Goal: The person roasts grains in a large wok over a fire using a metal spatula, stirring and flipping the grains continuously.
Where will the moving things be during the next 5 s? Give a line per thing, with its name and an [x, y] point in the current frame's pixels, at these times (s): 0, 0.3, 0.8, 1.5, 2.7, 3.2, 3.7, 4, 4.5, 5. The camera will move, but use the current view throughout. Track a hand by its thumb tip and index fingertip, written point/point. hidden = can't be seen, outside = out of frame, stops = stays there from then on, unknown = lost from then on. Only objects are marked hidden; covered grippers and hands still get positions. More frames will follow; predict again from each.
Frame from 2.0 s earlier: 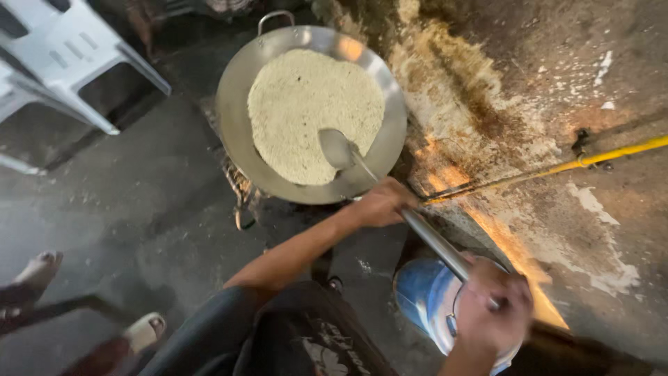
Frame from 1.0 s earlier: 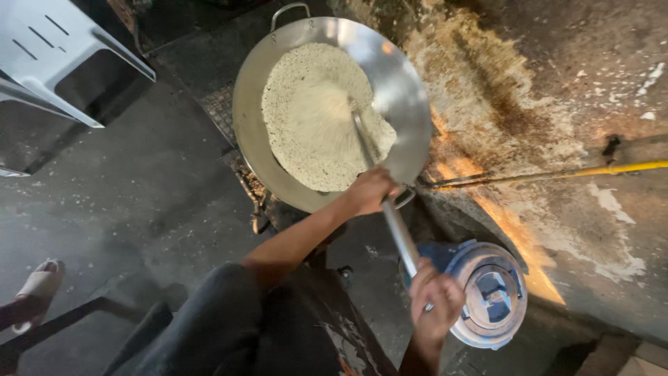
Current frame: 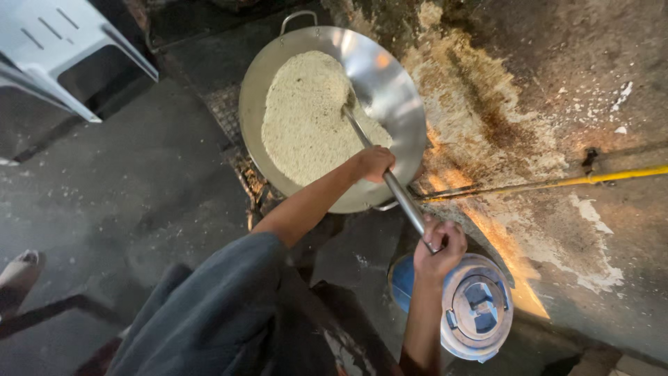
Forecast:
long-handled metal spatula: [378, 162] [349, 200] [373, 272] [361, 226] [332, 220] [322, 199] [353, 274] [337, 221] [364, 249] [429, 195]
left hand: [384, 176]/[386, 171] [362, 212]/[361, 215] [415, 360]/[417, 349] [381, 285]/[376, 278] [352, 276]/[349, 272] [338, 245]/[336, 245] [397, 342]/[399, 333] [369, 268]/[364, 259] [404, 299]/[401, 291] [454, 223]/[440, 212]
right hand: [455, 226]/[447, 239] [411, 290]/[406, 298] outside [373, 304]/[379, 305] [358, 315]/[365, 326] [335, 276]/[343, 285] outside [363, 309]/[357, 307] [399, 353]/[392, 353] [532, 302]/[516, 307]

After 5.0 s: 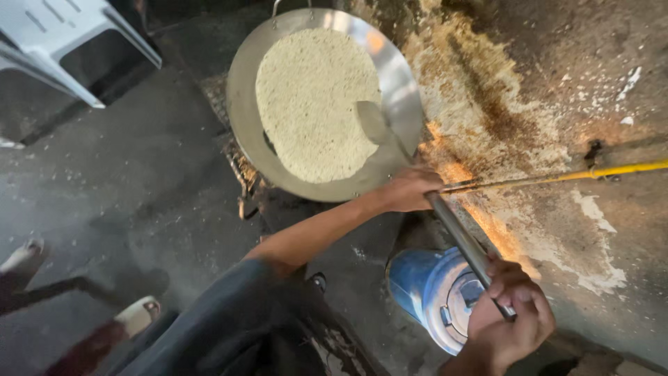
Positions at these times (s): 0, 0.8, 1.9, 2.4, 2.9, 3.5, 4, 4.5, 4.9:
long-handled metal spatula: [421, 180] [379, 151] [340, 221] [347, 257] [341, 192] [319, 204] [366, 301] [345, 243] [356, 233]
left hand: [448, 211]/[435, 199] [393, 162]/[392, 160] [358, 266]/[354, 261] [371, 314]/[368, 305] [353, 239]/[352, 232] [332, 255]/[332, 247] [395, 359]/[398, 352] [352, 260]/[351, 241] [323, 311]/[319, 290]
right hand: [518, 295]/[500, 300] [453, 222]/[445, 235] [345, 298]/[353, 307] [353, 371]/outside [334, 273]/[346, 284] [337, 285]/[345, 297] outside [347, 310]/[354, 303] [370, 290]/[377, 265]

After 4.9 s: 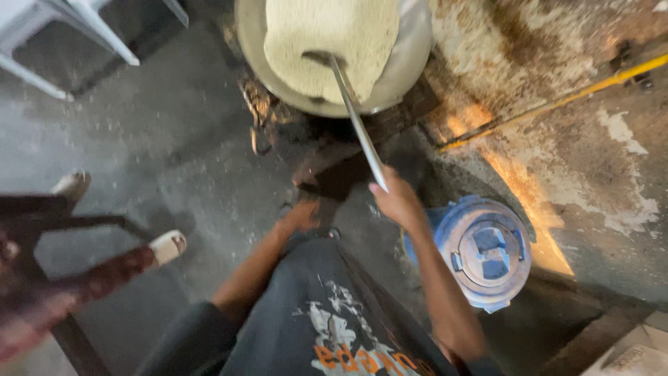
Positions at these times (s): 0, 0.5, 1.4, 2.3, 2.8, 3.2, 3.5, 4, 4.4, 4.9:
long-handled metal spatula: [357, 123] [454, 69] [386, 42] [359, 83] [380, 99] [363, 70] [343, 100] [343, 124] [336, 80] [369, 138]
left hand: [326, 223]/[324, 204] [255, 234]/[250, 236] [368, 129]/[365, 100] [384, 140]/[384, 134] [409, 169]/[400, 167] [391, 134]/[382, 133] [364, 157]/[361, 154] [369, 199]/[371, 193] [358, 144]/[357, 138] [411, 219]/[408, 210]
right hand: [370, 183]/[378, 160] [487, 137]/[483, 140] [414, 116]/[419, 86] [371, 141]/[371, 133] [391, 174]/[385, 175] [372, 142]/[367, 146] [353, 167]/[352, 174] [377, 209]/[375, 218] [357, 148]/[353, 154] [405, 245]/[402, 248]

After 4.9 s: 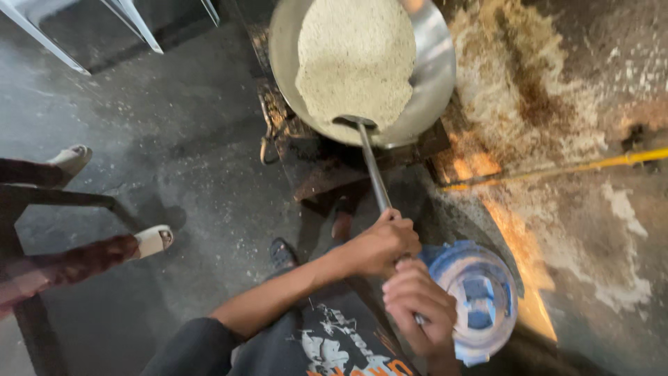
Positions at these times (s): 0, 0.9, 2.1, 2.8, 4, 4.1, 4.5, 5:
long-handled metal spatula: [377, 183] [506, 99] [371, 178] [355, 120] [354, 152] [350, 136] [336, 153] [346, 143]
left hand: [404, 269]/[403, 260] [516, 129]/[498, 126] [401, 241]/[403, 231] [374, 186]/[370, 179] [371, 233]/[369, 226] [363, 205]/[358, 197] [349, 224]/[348, 219] [369, 223]/[368, 218]
right hand: [395, 302]/[392, 304] [597, 160]/[582, 170] [428, 324]/[442, 339] [353, 199]/[360, 210] [365, 241]/[374, 257] [350, 212]/[357, 224] [343, 242]/[353, 259] [363, 239]/[373, 253]

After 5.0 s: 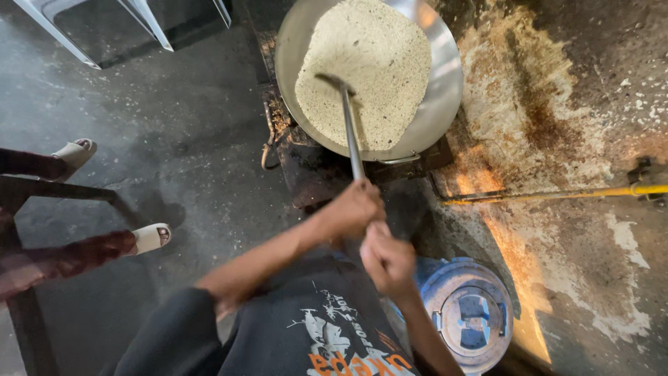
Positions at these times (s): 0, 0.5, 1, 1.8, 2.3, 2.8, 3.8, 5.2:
long-handled metal spatula: [353, 146] [379, 167] [370, 156] [510, 103] [471, 90] [396, 121] [370, 141] [390, 128]
left hand: [372, 227]/[371, 223] [404, 247]/[403, 238] [405, 208]/[389, 208] [517, 127]/[509, 128] [470, 116]/[473, 101] [411, 152]/[410, 147] [377, 206]/[374, 202] [403, 199]/[396, 196]
right hand: [366, 245]/[375, 259] [397, 256]/[416, 272] [458, 137]/[454, 138] outside/[647, 179] [556, 120]/[557, 132] [466, 208]/[467, 227] [349, 220]/[359, 230] [364, 209]/[371, 220]

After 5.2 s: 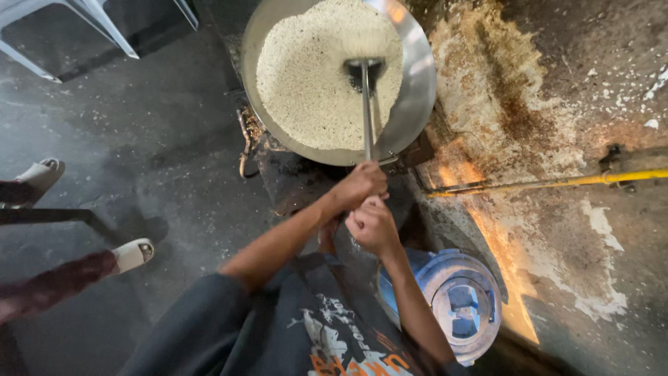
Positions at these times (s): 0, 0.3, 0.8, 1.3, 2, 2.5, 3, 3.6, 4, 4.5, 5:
long-handled metal spatula: [368, 131] [352, 165] [329, 165] [312, 106] [309, 103] [299, 121] [314, 92] [322, 99] [312, 109] [326, 95] [359, 135]
left hand: [388, 199]/[381, 196] [373, 249]/[367, 243] [362, 232]/[348, 216] [313, 143]/[310, 160] [297, 162]/[291, 178] [281, 181]/[277, 192] [300, 144]/[297, 162] [311, 156]/[307, 173] [301, 169]/[296, 185] [321, 132]/[314, 150] [401, 173]/[392, 170]
right hand: [351, 214]/[359, 224] [350, 267]/[368, 280] [389, 220]/[391, 211] [346, 70]/[345, 69] [329, 64]/[330, 65] [351, 52]/[356, 50] [391, 35]/[392, 39] [388, 60]/[386, 58] [355, 71]/[358, 68] [496, 61]/[490, 67] [464, 171]/[438, 157]

